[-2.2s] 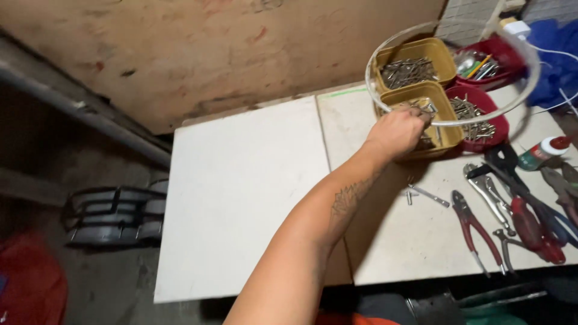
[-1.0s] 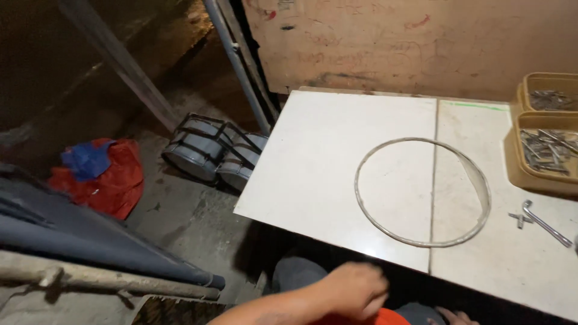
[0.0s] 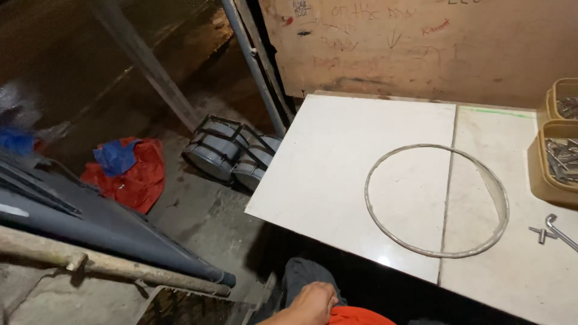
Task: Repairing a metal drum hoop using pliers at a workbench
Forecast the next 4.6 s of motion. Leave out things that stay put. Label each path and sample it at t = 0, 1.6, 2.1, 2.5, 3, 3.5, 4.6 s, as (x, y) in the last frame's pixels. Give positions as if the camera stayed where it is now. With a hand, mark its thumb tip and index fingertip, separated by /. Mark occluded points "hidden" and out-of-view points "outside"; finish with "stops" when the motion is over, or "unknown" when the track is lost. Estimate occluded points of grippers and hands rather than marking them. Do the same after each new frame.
L-shaped chrome socket wrench: outside outside outside outside outside outside (562, 247)
left hand: (334, 300)/(331, 302) (208, 98)/(206, 92) unknown

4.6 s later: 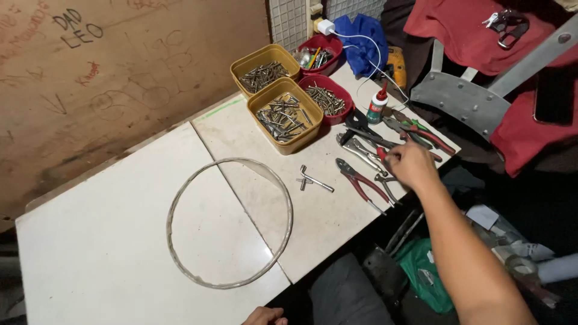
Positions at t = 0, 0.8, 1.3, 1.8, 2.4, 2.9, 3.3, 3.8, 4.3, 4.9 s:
metal drum hoop: (229, 223) (230, 222) (218, 213) (219, 213) (224, 225) (225, 225) (225, 225) (225, 225) (225, 225) (230, 220)
small gray-handled end-cutting pliers: (386, 184) (386, 184) (385, 185) (386, 187) (406, 192) (315, 241) (267, 298) outside outside (161, 290)
left hand: (283, 317)/(285, 314) (276, 256)/(274, 260) (247, 238)/(245, 236) (249, 238)/(247, 236) (269, 264)/(270, 259) (315, 275)/(290, 241) (282, 298)/(288, 289) outside outside (178, 282)/(188, 284)
right hand: (389, 156)/(391, 153) (393, 200)/(393, 194) (393, 201)/(393, 200) (393, 201)/(398, 203) (414, 195)/(411, 209) (339, 246)/(335, 253) (290, 319)/(288, 314) outside (269, 310)/(276, 308) (279, 199)/(289, 189)

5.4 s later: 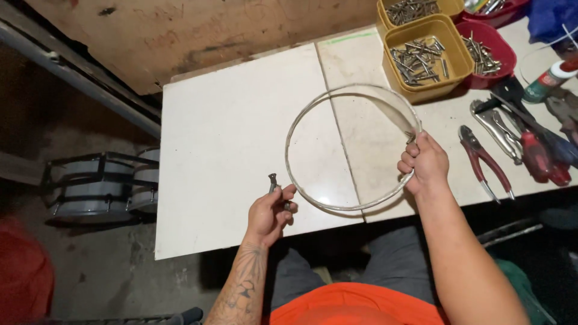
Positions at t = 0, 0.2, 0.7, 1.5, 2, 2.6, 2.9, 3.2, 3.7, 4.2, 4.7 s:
metal drum hoop: (353, 147) (360, 141) (357, 150) (342, 161) (340, 158) (343, 162) (346, 161) (350, 145) (364, 125) (361, 124) (350, 125)
small gray-handled end-cutting pliers: (275, 189) (273, 189) (251, 186) (239, 195) (253, 190) (259, 191) (263, 191) (247, 191) (234, 188) (230, 188) (224, 183)
left hand: (281, 188)/(292, 196) (276, 189)/(291, 197) (251, 194)/(271, 198) (240, 210)/(265, 214) (255, 209)/(284, 212) (261, 213)/(291, 216) (267, 214)/(295, 218) (251, 209)/(279, 209) (243, 201)/(265, 199) (237, 200)/(258, 197) (229, 189)/(246, 188)
right hand: (422, 133)/(411, 131) (438, 134)/(425, 128) (441, 147)/(429, 144) (404, 168)/(393, 170) (385, 182)/(374, 185) (385, 183)/(373, 186) (386, 184)/(374, 185) (406, 173)/(397, 164) (434, 170)/(429, 153) (431, 174)/(428, 158) (425, 181)/(425, 160)

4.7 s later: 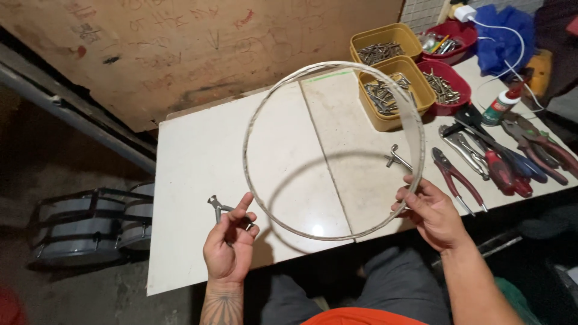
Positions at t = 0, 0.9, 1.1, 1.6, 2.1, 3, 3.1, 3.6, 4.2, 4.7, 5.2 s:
metal drum hoop: (334, 151) (345, 168) (335, 178) (305, 197) (288, 201) (364, 123) (364, 122) (350, 130) (335, 144) (358, 146) (384, 150)
small gray-handled end-cutting pliers: (220, 209) (280, 227) (282, 225) (232, 218) (202, 221) (330, 238) (332, 237) (333, 235) (332, 233) (315, 231) (307, 224)
left hand: (225, 215)/(242, 213) (292, 228)/(301, 229) (295, 229)/(302, 232) (245, 225)/(252, 225) (211, 233)/(218, 243) (336, 261)/(344, 255) (339, 261)/(347, 255) (340, 258)/(344, 257) (333, 252)/(341, 255) (317, 242)/(314, 252) (313, 232)/(309, 246)
right hand: (406, 198)/(404, 179) (362, 211)/(369, 201) (347, 228)/(348, 219) (381, 192)/(358, 203) (355, 163)/(346, 173) (463, 143)/(443, 144) (464, 147)/(445, 146) (449, 170)/(429, 168) (427, 195)/(407, 190) (468, 170)/(456, 153) (463, 149)/(462, 136)

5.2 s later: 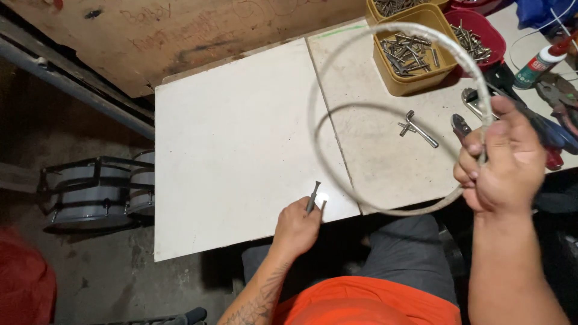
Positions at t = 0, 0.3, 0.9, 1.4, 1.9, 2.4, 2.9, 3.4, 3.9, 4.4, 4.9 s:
metal drum hoop: (401, 118) (405, 117) (410, 109) (412, 108) (394, 121) (383, 128) (385, 124) (401, 114) (416, 109) (404, 121) (391, 131)
small gray-handled end-cutting pliers: (312, 198) (316, 208) (325, 211) (323, 210) (321, 209) (321, 203) (318, 204) (313, 203) (316, 211) (314, 209) (316, 206)
left hand: (318, 206)/(314, 220) (320, 220)/(327, 222) (321, 228)/(331, 224) (320, 227)/(333, 217) (319, 226)/(332, 219) (326, 215)/(322, 224) (318, 217)/(323, 223) (316, 211)/(313, 222) (312, 229)/(326, 222) (311, 225)/(322, 221) (320, 219)/(326, 218)
right hand: (497, 117)/(496, 103) (487, 118)/(490, 101) (530, 126)/(522, 110) (546, 145)/(540, 107) (523, 181)/(524, 141) (501, 195)/(494, 151) (507, 185)/(500, 147) (527, 171)/(524, 134) (551, 157)/(527, 128) (549, 199)/(538, 155) (529, 224)/(521, 181)

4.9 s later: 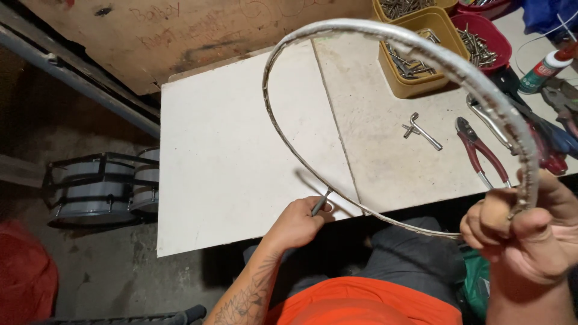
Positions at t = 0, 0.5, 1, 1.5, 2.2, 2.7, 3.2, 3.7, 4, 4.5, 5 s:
metal drum hoop: (398, 128) (386, 133) (418, 104) (425, 105) (403, 147) (396, 150) (395, 130) (407, 133) (411, 107) (422, 95) (405, 99)
small gray-handled end-cutting pliers: (320, 204) (319, 202) (318, 203) (319, 206) (306, 183) (303, 183) (291, 183) (313, 210) (322, 211) (319, 204) (317, 202)
left hand: (324, 217)/(330, 216) (323, 213)/(320, 222) (314, 219)/(326, 218) (322, 225)/(331, 215) (308, 225)/(327, 202) (306, 235)/(332, 201) (303, 205)/(308, 190) (316, 225)/(327, 221) (319, 224)/(330, 208) (316, 221)/(325, 194) (319, 213)/(325, 215)
right hand: (535, 222)/(528, 180) (512, 217)/(507, 175) (555, 139)/(535, 119) (552, 132)/(538, 118) (487, 141)/(470, 137) (468, 140)/(445, 145) (479, 141)/(480, 130) (487, 133)/(488, 138) (513, 133)/(509, 118) (537, 135)/(534, 113) (531, 160)/(500, 149)

